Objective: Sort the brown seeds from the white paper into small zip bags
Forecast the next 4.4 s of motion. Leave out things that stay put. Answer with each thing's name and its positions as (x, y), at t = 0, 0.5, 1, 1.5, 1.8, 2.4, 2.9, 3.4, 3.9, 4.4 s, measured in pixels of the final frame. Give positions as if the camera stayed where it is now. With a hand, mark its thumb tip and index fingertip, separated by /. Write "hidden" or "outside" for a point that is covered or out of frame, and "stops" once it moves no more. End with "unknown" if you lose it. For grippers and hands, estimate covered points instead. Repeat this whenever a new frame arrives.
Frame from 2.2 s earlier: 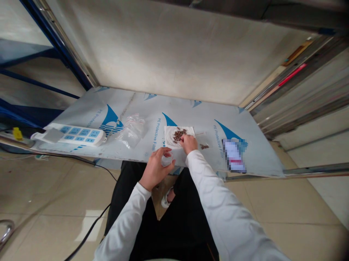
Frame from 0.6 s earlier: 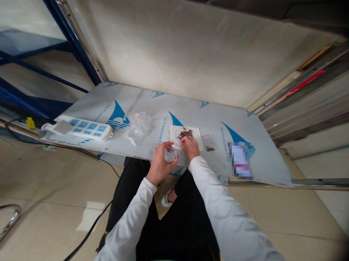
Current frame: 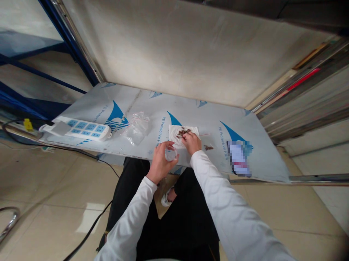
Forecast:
small clear zip bag: (171, 154) (175, 154) (176, 153) (172, 153) (171, 154) (173, 154) (175, 152) (180, 160) (179, 161) (183, 163)
left hand: (176, 156)/(174, 144) (182, 158)/(180, 146) (177, 151)/(175, 144) (170, 146)/(169, 147) (169, 146)/(168, 147) (170, 147)/(169, 148) (173, 149)/(173, 149) (176, 154)/(175, 149) (180, 155)/(180, 155) (185, 159)/(185, 157)
right hand: (183, 138)/(182, 138) (174, 154)/(175, 155) (184, 150)/(183, 153) (188, 142)/(186, 139) (185, 140)/(186, 140) (187, 138)/(187, 138) (185, 150)/(183, 149) (186, 157)/(184, 159) (185, 158)/(182, 156) (190, 160)/(190, 160)

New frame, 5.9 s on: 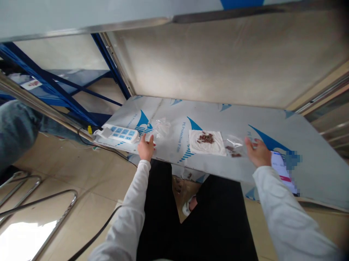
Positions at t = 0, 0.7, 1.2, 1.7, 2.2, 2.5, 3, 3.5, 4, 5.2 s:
small clear zip bag: (151, 138) (185, 161) (197, 169) (193, 187) (202, 203) (200, 202) (193, 186) (178, 184) (185, 169) (189, 155)
left hand: (153, 136)/(149, 134) (187, 162)/(192, 159) (197, 164)/(195, 161) (192, 172)/(190, 174) (204, 182)/(203, 188) (217, 223)/(212, 186) (201, 189)/(196, 171) (187, 185)/(183, 176) (193, 170)/(189, 161) (198, 155)/(191, 148)

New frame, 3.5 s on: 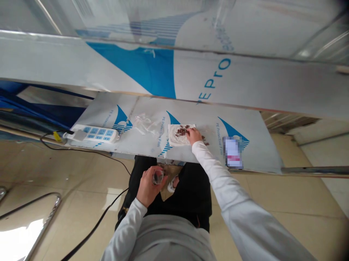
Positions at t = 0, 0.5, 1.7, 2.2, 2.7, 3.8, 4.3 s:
small clear zip bag: (158, 177) (162, 164) (165, 154) (164, 153) (161, 152) (180, 158) (178, 164)
left hand: (165, 176)/(161, 170) (169, 164)/(166, 158) (172, 152)/(167, 148) (172, 151)/(167, 147) (169, 151)/(163, 146) (177, 156)/(177, 152) (175, 158)/(174, 156)
right hand: (188, 133)/(186, 131) (183, 134)/(182, 133) (176, 136)/(176, 135) (181, 134)/(180, 135) (182, 136)/(181, 136) (184, 161)/(184, 162) (182, 162)/(180, 159)

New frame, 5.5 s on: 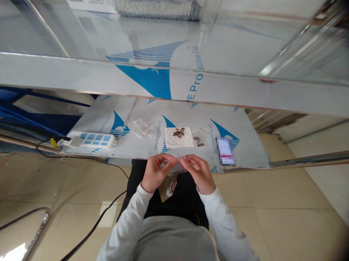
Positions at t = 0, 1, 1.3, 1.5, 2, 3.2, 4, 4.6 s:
small clear zip bag: (177, 166) (174, 174) (175, 173) (175, 179) (176, 181) (182, 188) (183, 191) (193, 160)
left hand: (177, 161)/(176, 161) (172, 167)/(171, 172) (169, 169)/(172, 169) (167, 173)/(170, 175) (165, 174)/(170, 171) (167, 183)/(170, 181) (176, 187)/(174, 188) (151, 148)/(148, 157)
right hand: (181, 161)/(180, 162) (177, 166)/(175, 166) (177, 167)/(175, 166) (172, 171)/(171, 172) (172, 173)/(170, 176) (176, 179)/(176, 186) (173, 184)/(170, 183) unknown

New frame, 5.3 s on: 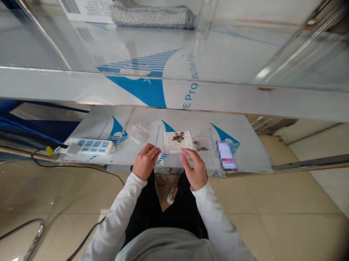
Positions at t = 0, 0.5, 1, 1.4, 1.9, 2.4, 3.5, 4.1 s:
small clear zip bag: (170, 156) (168, 181) (163, 171) (165, 173) (169, 154) (177, 148) (162, 153) (163, 152)
left hand: (158, 151)/(159, 151) (173, 185)/(169, 168) (169, 172)/(166, 165) (170, 174)/(167, 168) (173, 154)/(170, 150) (181, 150)/(179, 143) (168, 152)/(164, 147) (169, 151)/(165, 146)
right hand: (182, 158)/(180, 153) (172, 171)/(169, 175) (182, 140)/(181, 137) (177, 138)/(178, 136) (179, 135)/(177, 135) (176, 147)/(174, 147) (184, 146)/(184, 144) (180, 142)/(178, 141)

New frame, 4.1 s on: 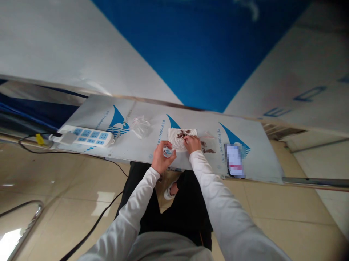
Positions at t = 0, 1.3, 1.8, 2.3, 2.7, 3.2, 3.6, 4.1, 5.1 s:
small clear zip bag: (167, 152) (181, 171) (174, 179) (174, 180) (178, 188) (182, 192) (184, 182) (207, 147) (213, 147)
small clear zip bag: hidden hidden hidden hidden hidden hidden hidden (140, 130) (168, 152)
left hand: (174, 152)/(171, 146) (175, 168)/(170, 167) (173, 169)/(173, 169) (169, 170)/(169, 173) (177, 177)/(175, 178) (182, 182)/(181, 182) (182, 174)/(188, 177) (146, 139)/(144, 139) (160, 155)/(158, 154)
right hand: (186, 141)/(183, 140) (190, 162)/(190, 158) (176, 171)/(175, 166) (176, 172)/(175, 170) (181, 178)/(180, 177) (187, 181)/(184, 185) (188, 176)/(186, 174) (213, 139)/(214, 136) (177, 152)/(181, 136)

